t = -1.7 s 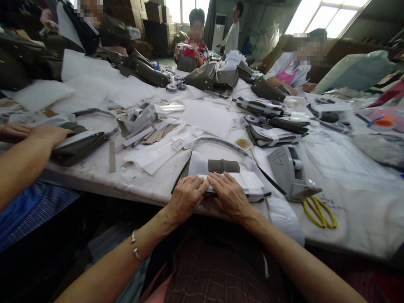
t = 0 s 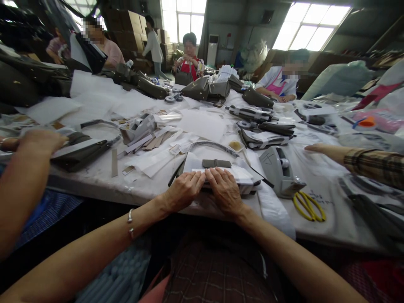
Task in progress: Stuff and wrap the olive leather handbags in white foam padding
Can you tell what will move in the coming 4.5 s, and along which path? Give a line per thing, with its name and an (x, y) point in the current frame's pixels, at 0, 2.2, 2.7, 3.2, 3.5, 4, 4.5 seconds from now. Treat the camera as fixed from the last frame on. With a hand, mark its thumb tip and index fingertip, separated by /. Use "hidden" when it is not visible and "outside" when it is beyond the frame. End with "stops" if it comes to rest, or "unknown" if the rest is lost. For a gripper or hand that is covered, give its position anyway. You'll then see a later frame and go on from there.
thin white foam strip: (271, 205) hidden hidden (263, 175) (274, 174) (191, 191) (199, 177)

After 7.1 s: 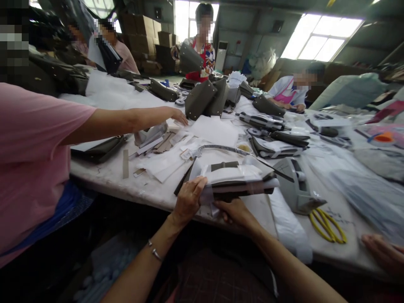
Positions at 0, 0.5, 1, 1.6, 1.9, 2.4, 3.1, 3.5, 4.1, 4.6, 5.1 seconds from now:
olive leather handbag with foam padding: (230, 178) (235, 182) (235, 183) (237, 182) (237, 179) stops
thin white foam strip: (205, 189) (210, 205) (210, 209) (208, 209) (215, 191) (216, 190) (216, 188) (217, 189) (218, 206) (222, 186) (219, 182)
left hand: (199, 191)/(208, 179) (204, 194)/(217, 184) (204, 195)/(218, 186) (206, 196)/(220, 185) (212, 189)/(223, 183) (215, 193)/(223, 183) (219, 190)/(221, 189) (217, 191)/(222, 187) (220, 190)/(220, 190) (221, 193)/(221, 189) (215, 179)/(216, 186)
right hand: (214, 202)/(221, 212) (206, 222)/(210, 225) (205, 241)/(208, 244) (224, 226)/(221, 228) (226, 192)/(220, 181) (220, 190)/(219, 183) (223, 202)/(219, 192) (208, 219)/(202, 213) (226, 217)/(217, 216) (227, 184)/(226, 189) (220, 176)/(220, 177)

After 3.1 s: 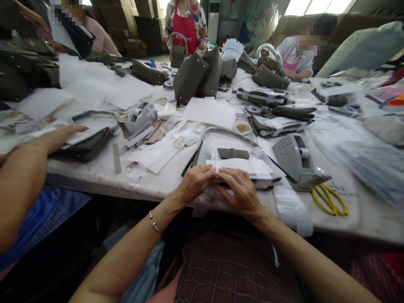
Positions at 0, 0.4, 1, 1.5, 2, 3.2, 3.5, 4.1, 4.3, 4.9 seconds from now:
thin white foam strip: (212, 175) (213, 176) (218, 193) (220, 171) (217, 163) (225, 158) (227, 159) (222, 159) (215, 162) (210, 160)
piece of clear tape: hidden hidden hidden hidden hidden hidden hidden (326, 182) (322, 194) (212, 162)
left hand: (215, 177)/(218, 175) (213, 177)/(219, 173) (217, 177)/(217, 176) (217, 180)/(217, 175) (211, 165)/(212, 172) (223, 176)/(224, 169) (223, 176)/(223, 168) (221, 178)/(223, 169) stops
right hand: (219, 188)/(214, 179) (206, 206)/(199, 200) (223, 204)/(213, 204) (222, 170)/(222, 175) (216, 161)/(217, 163) (326, 158)/(322, 162) (317, 160)/(312, 165) (325, 185)/(325, 192) (319, 188)/(322, 195) (218, 162)/(216, 163)

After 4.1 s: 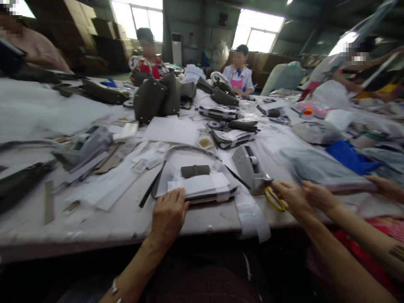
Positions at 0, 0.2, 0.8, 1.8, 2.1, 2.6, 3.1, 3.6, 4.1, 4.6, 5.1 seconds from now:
thin white foam strip: (176, 184) (172, 188) (170, 187) (173, 189) (173, 214) stops
piece of clear tape: (270, 185) (270, 196) (174, 185) (178, 180) hidden hidden hidden hidden hidden hidden hidden
brown and white hang tag with string: (153, 161) (153, 161) (153, 161) (153, 161) (153, 161) (153, 161) (150, 160) (152, 172) (171, 195) (186, 192) (187, 193)
left hand: (184, 201)/(184, 191) (185, 203)/(185, 191) (186, 203)/(184, 190) (187, 198)/(181, 194) (190, 227)/(183, 203) (143, 174)/(145, 172) (138, 156)/(137, 160) (138, 155)/(138, 156) (150, 163)/(151, 160) (185, 189)/(182, 191) (184, 191)/(184, 191)
right hand: (269, 188)/(272, 194) (267, 191)/(270, 197) (179, 184)/(178, 185) (176, 184)/(176, 177) (173, 191)/(170, 182) (170, 196)/(168, 183) (169, 195)/(169, 183) (154, 180)/(155, 163) (160, 179)/(163, 182) (189, 157)/(187, 151) (184, 154)/(188, 153)

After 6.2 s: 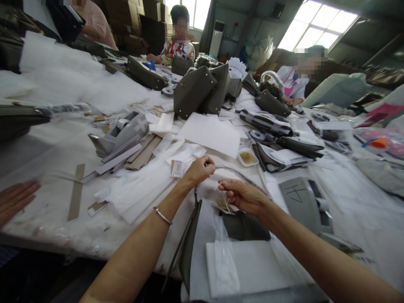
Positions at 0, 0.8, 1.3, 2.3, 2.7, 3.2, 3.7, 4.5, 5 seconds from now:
olive leather handbag with foam padding: (243, 250) (241, 252) (241, 253) (242, 252) (241, 252) (241, 252) (248, 263) (251, 270) (247, 258)
brown and white hang tag with string: (222, 203) (205, 194) (210, 188) (208, 182) (205, 176) (205, 178) (193, 198) (179, 199) (170, 197)
left hand: (213, 167)/(214, 168) (219, 165)/(211, 162) (210, 169)/(211, 160) (206, 159)/(207, 154) (204, 159)/(203, 156) (192, 177)/(197, 172) (189, 192)/(194, 187) (188, 194)/(182, 186) (162, 192)/(159, 199)
right hand: (221, 185)/(220, 183) (208, 175)/(205, 161) (216, 177)/(216, 165) (221, 176)/(223, 175) (207, 171)/(208, 172) (205, 176)/(209, 180) (193, 199)/(195, 202) (190, 193)/(193, 192) (197, 185)/(194, 180)

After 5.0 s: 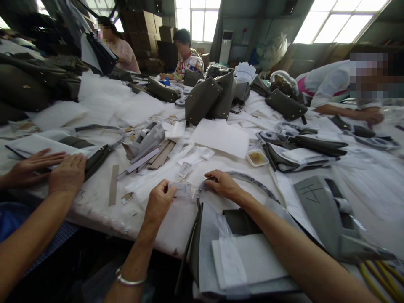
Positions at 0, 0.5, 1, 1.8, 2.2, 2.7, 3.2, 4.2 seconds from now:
olive leather handbag with foam padding: (249, 245) (250, 232) (252, 223) (247, 195) stops
brown and white hang tag with string: (182, 191) (193, 189) (215, 178) hidden hidden hidden hidden hidden
stack of white foam sheets: (220, 138) (220, 138) (220, 138) (220, 138) (220, 138) (226, 109) (226, 136) (230, 138)
left hand: (175, 187)/(173, 193) (185, 191)/(186, 194) (221, 176)/(220, 175) (220, 167)/(219, 172) (218, 169)/(220, 172) stops
right hand: (206, 182)/(203, 178) (227, 173)/(226, 174) (233, 180)/(229, 175) (270, 147)/(268, 140) (232, 148)/(231, 134) (242, 113)/(239, 113) (228, 153)/(227, 139) (220, 160)/(217, 153)

